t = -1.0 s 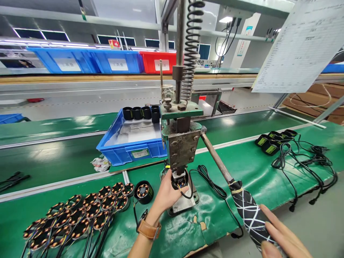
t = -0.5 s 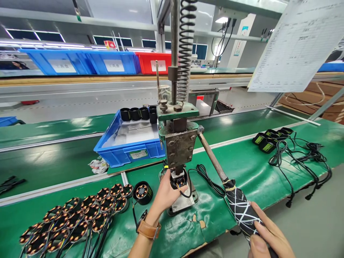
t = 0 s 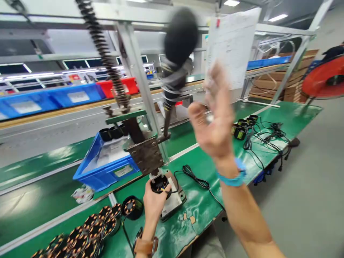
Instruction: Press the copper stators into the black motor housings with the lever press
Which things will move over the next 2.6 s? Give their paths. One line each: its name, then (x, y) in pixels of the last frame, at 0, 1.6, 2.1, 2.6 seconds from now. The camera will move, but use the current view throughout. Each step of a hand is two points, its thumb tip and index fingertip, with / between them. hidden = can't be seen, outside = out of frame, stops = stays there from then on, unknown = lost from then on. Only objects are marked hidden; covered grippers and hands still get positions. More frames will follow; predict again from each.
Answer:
press lever with black wrapped handle: (176, 61) (149, 58) stops
black motor housing with stator and cord: (132, 208) (132, 208) (141, 212) (164, 183)
right hand: (198, 112)/(204, 104) (162, 204)/(160, 193) (134, 223)/(142, 198) (160, 196)/(161, 176)

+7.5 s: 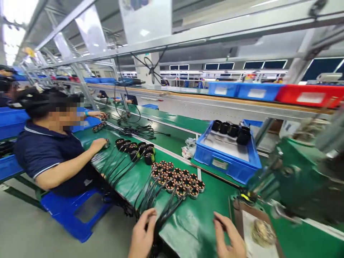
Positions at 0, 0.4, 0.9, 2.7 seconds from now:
black motor housing with stator and cord: (149, 158) (146, 156) (147, 150) hidden
black motor housing with stator and cord: hidden (131, 153) (131, 152) (222, 188)
left hand: (156, 215)/(156, 211) (121, 183)/(119, 178) (133, 160)/(137, 154) (219, 192)/(218, 167)
right hand: (220, 225)/(217, 218) (144, 157)/(150, 148) (143, 157)/(150, 149) unknown

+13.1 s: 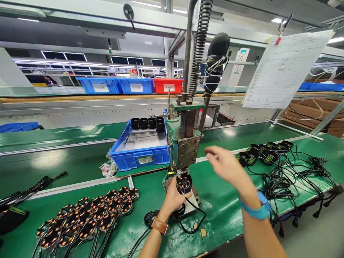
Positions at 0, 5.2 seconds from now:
left hand: (189, 193)/(185, 178) outside

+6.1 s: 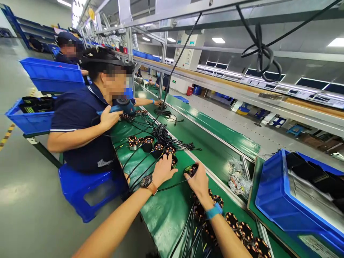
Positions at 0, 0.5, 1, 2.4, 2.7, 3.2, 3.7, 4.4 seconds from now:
black motor housing with stator and cord: (192, 172) outside hidden hidden hidden hidden outside outside
black motor housing with stator and cord: (170, 161) (165, 201) hidden hidden hidden hidden outside outside
bunch of black motor housings with cords: (153, 147) (153, 147) (153, 147) (153, 147) (150, 142) (164, 154) (182, 169) (192, 175)
left hand: (175, 169)/(171, 155) (167, 197)/(159, 180) unknown

